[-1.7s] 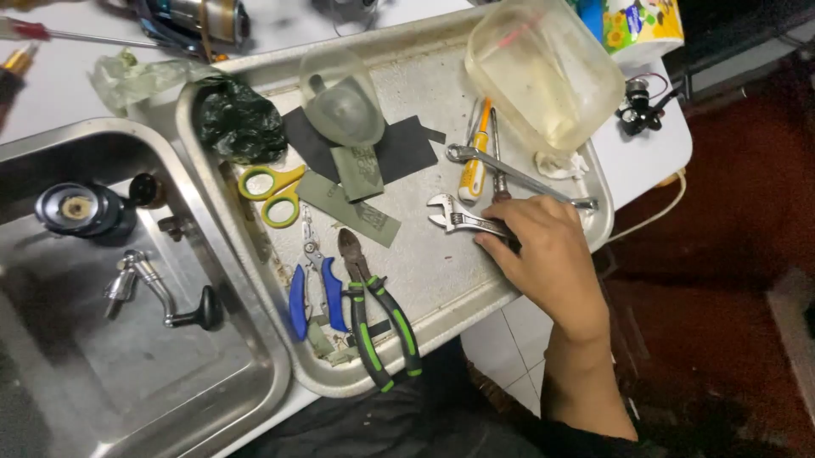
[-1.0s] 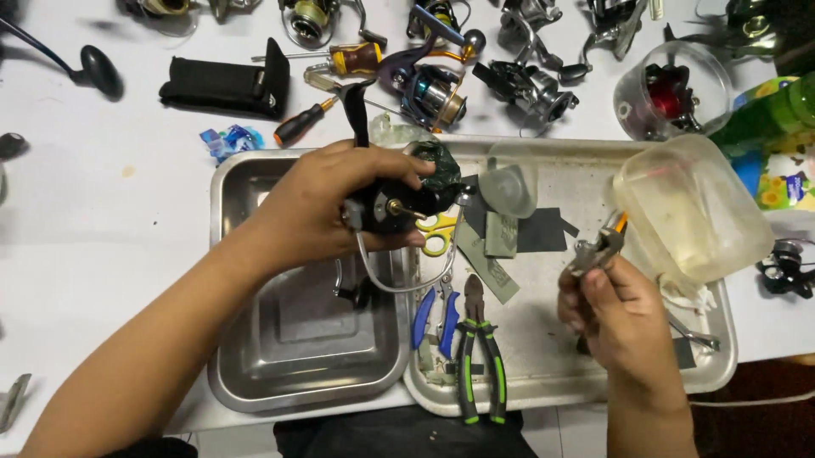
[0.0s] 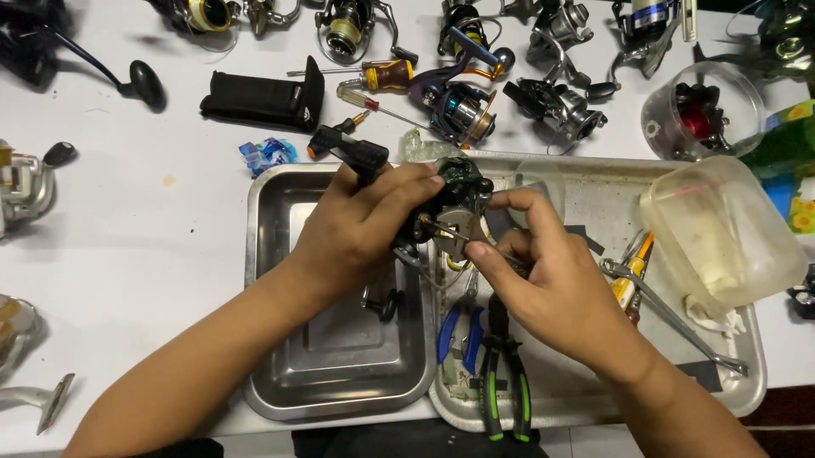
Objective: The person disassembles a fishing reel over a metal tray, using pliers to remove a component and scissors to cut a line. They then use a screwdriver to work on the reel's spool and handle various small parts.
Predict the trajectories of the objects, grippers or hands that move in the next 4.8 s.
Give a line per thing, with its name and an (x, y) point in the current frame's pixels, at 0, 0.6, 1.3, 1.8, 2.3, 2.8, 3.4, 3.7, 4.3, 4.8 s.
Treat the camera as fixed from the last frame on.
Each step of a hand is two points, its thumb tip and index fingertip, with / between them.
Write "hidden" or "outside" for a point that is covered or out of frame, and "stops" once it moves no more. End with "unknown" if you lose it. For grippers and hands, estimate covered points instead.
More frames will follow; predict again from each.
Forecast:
adjustable wrench: (478, 242) (478, 242) (477, 239) (484, 232) (473, 230) (468, 235) (463, 229) (462, 226) (456, 223) (453, 216)
left hand: (407, 196)/(434, 179) (412, 204)/(441, 183) (419, 201)/(439, 187) (412, 193)/(431, 174) (416, 197)/(436, 183) (414, 205)/(436, 191) (412, 199)/(430, 185) (411, 193)/(427, 181) (409, 206)/(426, 184) (408, 222)/(421, 187)
right hand: (474, 248)/(490, 213) (471, 248)/(488, 213) (468, 247)/(485, 209) (481, 240)/(503, 181) (482, 242)/(497, 175) (465, 256)/(487, 207) (468, 248)/(475, 238) (468, 242)/(482, 244) (459, 239)/(490, 261) (456, 234)/(487, 254)

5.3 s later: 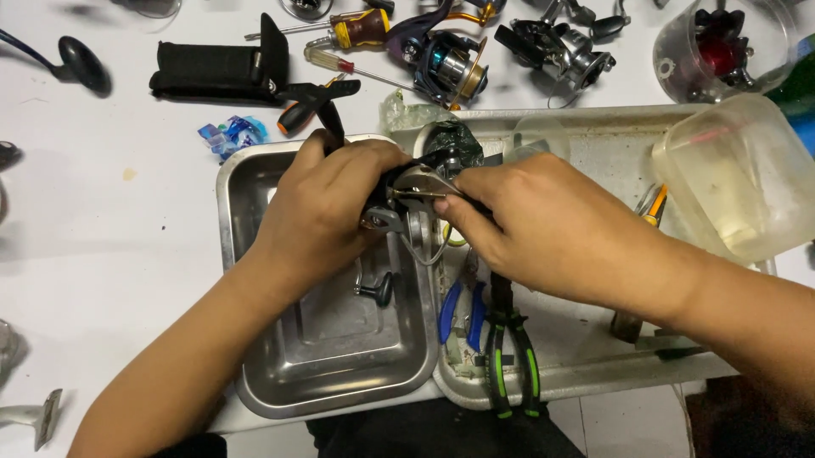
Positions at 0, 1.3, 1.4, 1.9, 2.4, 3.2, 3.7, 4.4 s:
adjustable wrench: (441, 190) (437, 202) (434, 201) (435, 203) (434, 205) (433, 204) (434, 203) (611, 214)
black spinning reel body: (385, 191) (370, 203) (366, 203) (366, 203) (365, 205) (363, 204) (361, 200) (336, 186)
left hand: (394, 200)/(400, 160) (430, 251)/(395, 173) (430, 250)/(396, 177) (427, 251)/(399, 175) (426, 253)/(398, 172) (426, 253)/(396, 174) (419, 247)/(395, 168) (378, 248)/(367, 169)
right hand: (442, 209)/(480, 233) (436, 222)/(467, 163) (436, 218)/(455, 164) (443, 214)/(433, 163) (440, 218)/(428, 164) (434, 215)/(408, 176) (435, 214)/(404, 154) (605, 235)/(604, 213)

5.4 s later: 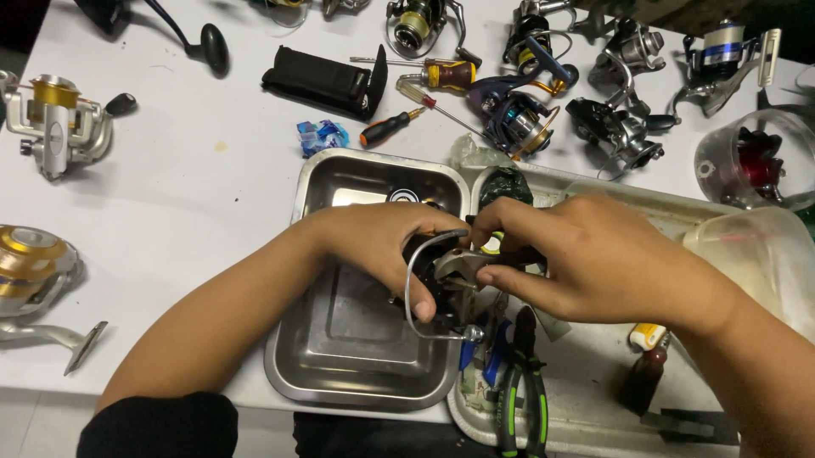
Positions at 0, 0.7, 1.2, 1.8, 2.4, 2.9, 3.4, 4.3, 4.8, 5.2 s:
left hand: (428, 317)/(463, 275) (434, 315)/(446, 263) (434, 314)/(446, 262) (459, 261)/(455, 253) (460, 248)/(448, 251) (458, 239)/(455, 248) (459, 247)/(457, 249) (482, 253)/(456, 263) (479, 240)/(451, 254) (476, 239)/(444, 251)
right hand: (488, 278)/(481, 239) (470, 280)/(488, 281) (477, 272)/(515, 292) (475, 268)/(494, 289) (469, 277)/(477, 287) (470, 274)/(495, 293) (468, 281)/(477, 292) (483, 292)/(485, 283) (482, 276)/(467, 274) (479, 275)/(465, 271)

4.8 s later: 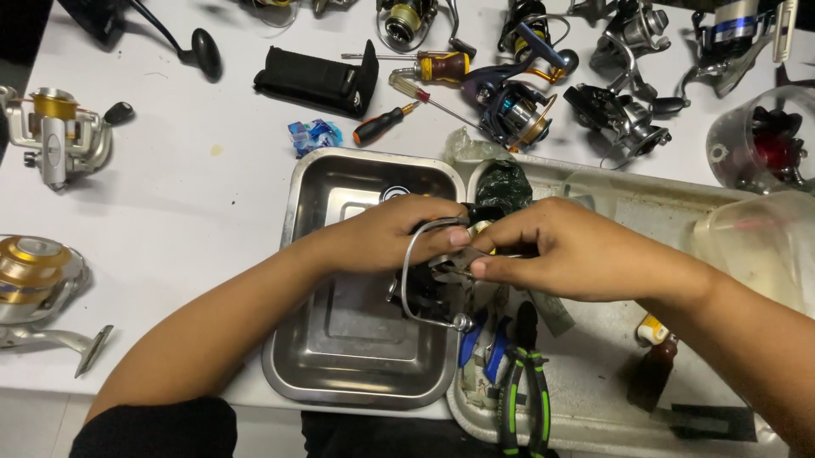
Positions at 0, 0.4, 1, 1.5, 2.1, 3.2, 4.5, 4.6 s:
adjustable wrench: (471, 261) (466, 260) (479, 254) (480, 248) (486, 250) (494, 241) (651, 298) (647, 309)
black spinning reel body: (425, 277) (424, 277) (429, 279) (427, 279) (431, 275) (436, 263) (339, 260) (340, 279)
left hand: (467, 237)/(442, 251) (465, 236)/(435, 248) (465, 252)/(452, 252) (467, 250)/(452, 253) (474, 232)/(456, 246) (474, 222)/(446, 238) (367, 297)/(327, 261) (366, 322)/(336, 281)
right hand: (472, 273)/(459, 271) (470, 272)/(458, 268) (472, 271)/(467, 263) (477, 266)/(472, 261) (485, 264)/(480, 260) (486, 258)/(492, 266) (642, 321)/(650, 288) (634, 333)/(644, 296)

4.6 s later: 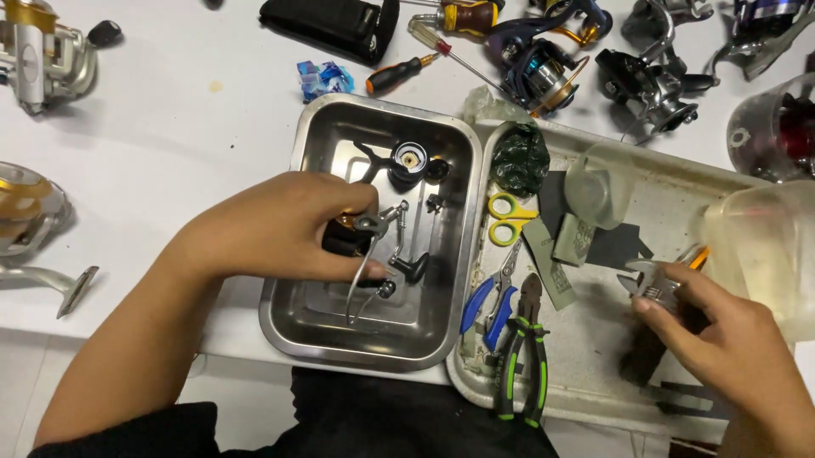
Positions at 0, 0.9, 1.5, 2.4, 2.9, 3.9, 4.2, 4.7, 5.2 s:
adjustable wrench: (662, 286) (627, 292) (661, 294) (642, 280) (648, 286) (649, 253) stops
black spinning reel body: (353, 233) (354, 254) (377, 247) stops
black reel spool: (407, 162) (407, 162) (407, 162) (413, 160) (408, 154) (423, 169) (410, 155) (391, 155) (392, 156)
left hand: (380, 278)/(349, 233) (373, 294)/(369, 257) (353, 178)/(371, 150) (411, 169)/(426, 122) (407, 178)/(416, 129) (417, 189)/(431, 81) (415, 171)/(426, 92) (416, 170)/(414, 120) (421, 172)/(427, 109)
right hand: (643, 311)/(656, 275) (607, 315)/(625, 277) (641, 313)/(673, 281) (631, 300)/(657, 269) (662, 270)/(684, 240) (437, 178)/(435, 132) (476, 141)/(476, 97) (652, 195)/(655, 185) (624, 215)/(614, 197)

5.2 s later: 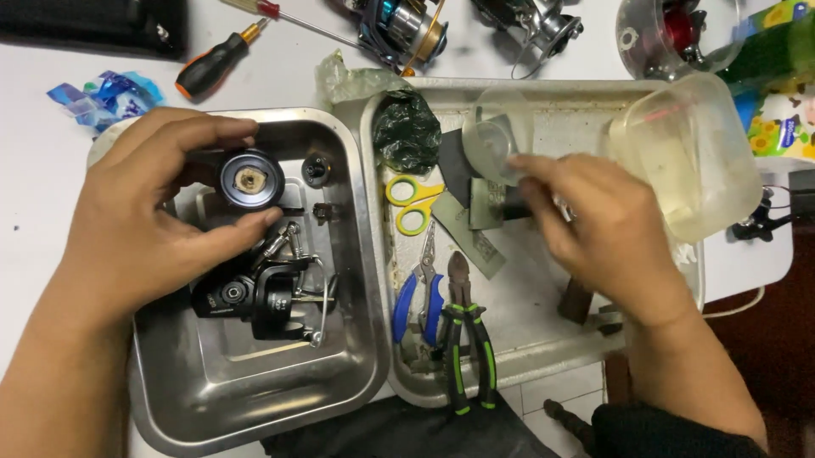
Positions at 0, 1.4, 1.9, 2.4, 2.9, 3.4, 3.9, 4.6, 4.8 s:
black reel spool: (250, 179) (236, 186) (235, 187) (243, 205) (232, 207) (233, 207) (226, 199) (245, 202) (233, 203)
yellow-handled scissors: (420, 201) (426, 200) (549, 121) (558, 58) (395, 142) (396, 172) (377, 160) (359, 99) (371, 93)
small clear plastic cup: (498, 136) (436, 168) stops
left hand: (274, 212)/(248, 132) (269, 223)/(250, 154) (269, 225)/(255, 151) (278, 254)/(269, 163) (260, 250)/(270, 165) (254, 244)/(272, 162) (219, 199)/(255, 170) (239, 207)/(266, 167) (238, 204)/(261, 167)
right hand: (525, 188)/(509, 173) (427, 222)/(407, 177) (538, 144)/(550, 114) (469, 98)/(484, 61) (299, 189)/(318, 155) (304, 200)/(314, 176) (282, 193)/(292, 168) (280, 163)/(290, 116) (292, 153)/(306, 105)

